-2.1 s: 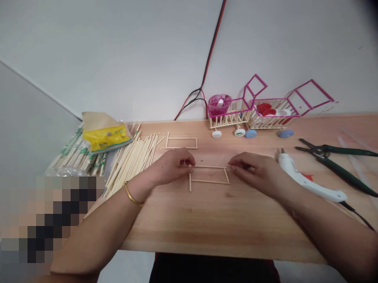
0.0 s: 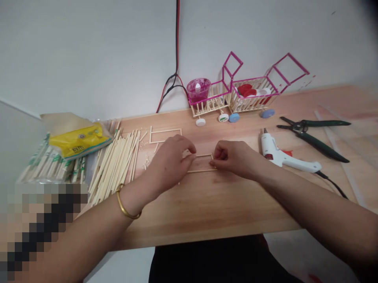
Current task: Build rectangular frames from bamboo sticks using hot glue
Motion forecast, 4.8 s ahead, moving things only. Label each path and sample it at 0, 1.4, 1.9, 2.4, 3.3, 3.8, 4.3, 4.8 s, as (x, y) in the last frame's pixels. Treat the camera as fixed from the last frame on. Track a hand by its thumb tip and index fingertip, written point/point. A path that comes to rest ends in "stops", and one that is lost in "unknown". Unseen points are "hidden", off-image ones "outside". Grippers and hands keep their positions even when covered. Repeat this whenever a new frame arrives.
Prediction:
left hand: (194, 156)/(196, 154) (211, 169)/(210, 165) (212, 168)/(210, 162) (208, 169)/(208, 155) (178, 171)/(180, 163) (175, 169)/(181, 163) stops
right hand: (213, 162)/(218, 160) (213, 161)/(217, 160) (217, 163)/(215, 157) (219, 168)/(211, 157) stops

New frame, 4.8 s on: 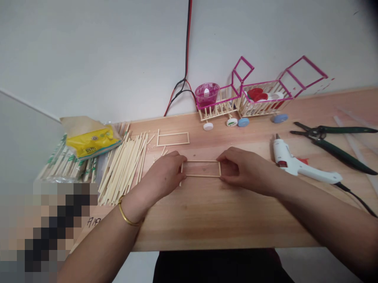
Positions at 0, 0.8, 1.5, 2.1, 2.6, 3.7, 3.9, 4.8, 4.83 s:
left hand: (182, 173)/(187, 167) (182, 174)/(188, 166) (176, 155)/(181, 149) (215, 172)/(219, 165) (217, 176)/(224, 158) stops
right hand: (226, 174)/(220, 164) (225, 175)/(221, 164) (225, 175)/(222, 165) (225, 175)/(221, 165) (226, 174)/(223, 166) (231, 170)/(223, 162) (231, 166)/(223, 162) (225, 175)/(221, 164) (225, 175)/(221, 164)

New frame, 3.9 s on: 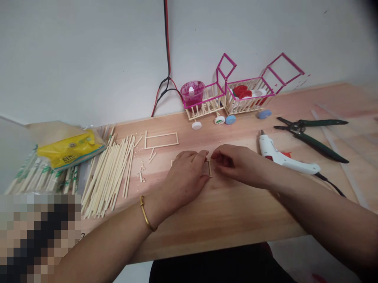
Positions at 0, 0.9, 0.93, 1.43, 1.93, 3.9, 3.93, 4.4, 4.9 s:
white hot glue gun: (279, 159) (279, 159) (279, 159) (279, 159) (279, 159) hidden hidden (256, 170) (254, 170)
left hand: (207, 176)/(210, 154) (206, 175)/(210, 157) (206, 175)/(210, 157) (205, 175)/(209, 156) (208, 177)/(208, 156) (210, 176)/(205, 178) stops
right hand: (220, 165)/(213, 161) (214, 174)/(211, 164) (215, 174)/(211, 164) (215, 174)/(211, 164) (251, 139)/(253, 134) unknown

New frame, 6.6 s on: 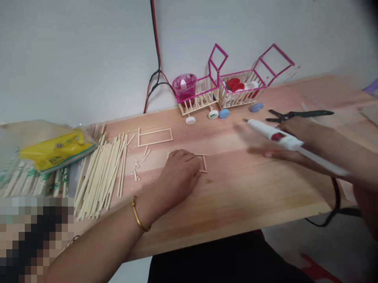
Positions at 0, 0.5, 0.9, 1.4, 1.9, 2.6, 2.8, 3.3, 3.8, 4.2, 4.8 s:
white hot glue gun: (278, 136) (267, 143) stops
left hand: (200, 172)/(196, 177) (198, 170)/(197, 176) (199, 168)/(200, 173) (199, 167)/(200, 172) (199, 167)/(200, 172) (199, 167)/(200, 173) (199, 167)/(198, 174) (197, 167)/(196, 170) (197, 167)/(198, 173) (196, 167)/(199, 173) (203, 169)/(200, 167)
right hand: (261, 154)/(268, 141) (242, 161)/(232, 158) (206, 163)/(205, 167) (208, 164)/(206, 168) (208, 165)/(205, 169) (208, 167)/(209, 170) (208, 168)/(208, 170) (214, 157)/(212, 159) (207, 165)/(207, 169) (206, 165)/(207, 170) (211, 156)/(205, 155)

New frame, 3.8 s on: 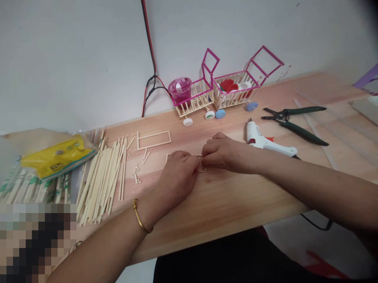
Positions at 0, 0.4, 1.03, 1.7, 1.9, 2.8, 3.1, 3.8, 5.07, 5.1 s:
left hand: (196, 168)/(197, 173) (196, 168)/(198, 173) (202, 169)/(199, 167) (198, 163)/(203, 150) (197, 163)/(207, 148) (193, 161)/(210, 149) (196, 162)/(207, 151) (192, 163)/(198, 164) (201, 157)/(200, 180) (201, 157)/(200, 181)
right hand: (206, 164)/(207, 169) (205, 165)/(207, 170) (209, 156)/(203, 155) (200, 151)/(194, 148) (206, 153)/(202, 150) (219, 137)/(206, 146) (226, 127)/(205, 140) (232, 124)/(195, 139) (204, 167)/(202, 162) (204, 167)/(202, 165)

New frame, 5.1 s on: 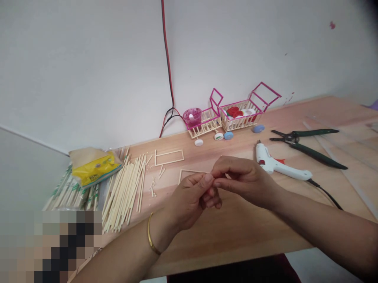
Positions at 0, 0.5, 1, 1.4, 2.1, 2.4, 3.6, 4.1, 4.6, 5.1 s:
left hand: (211, 174)/(210, 195) (205, 171)/(206, 193) (200, 167)/(205, 182) (200, 165)/(206, 180) (202, 172)/(200, 172) (206, 181)/(210, 176) (211, 185)/(210, 185) (210, 183)/(211, 184) stops
right hand: (214, 183)/(212, 181) (217, 180)/(220, 184) (213, 185)/(209, 185) (222, 167)/(225, 171) (251, 182)/(255, 191) (250, 215)/(246, 213) (227, 186)/(227, 189) (226, 185)/(223, 187) (218, 184)/(216, 189) (217, 184)/(216, 189)

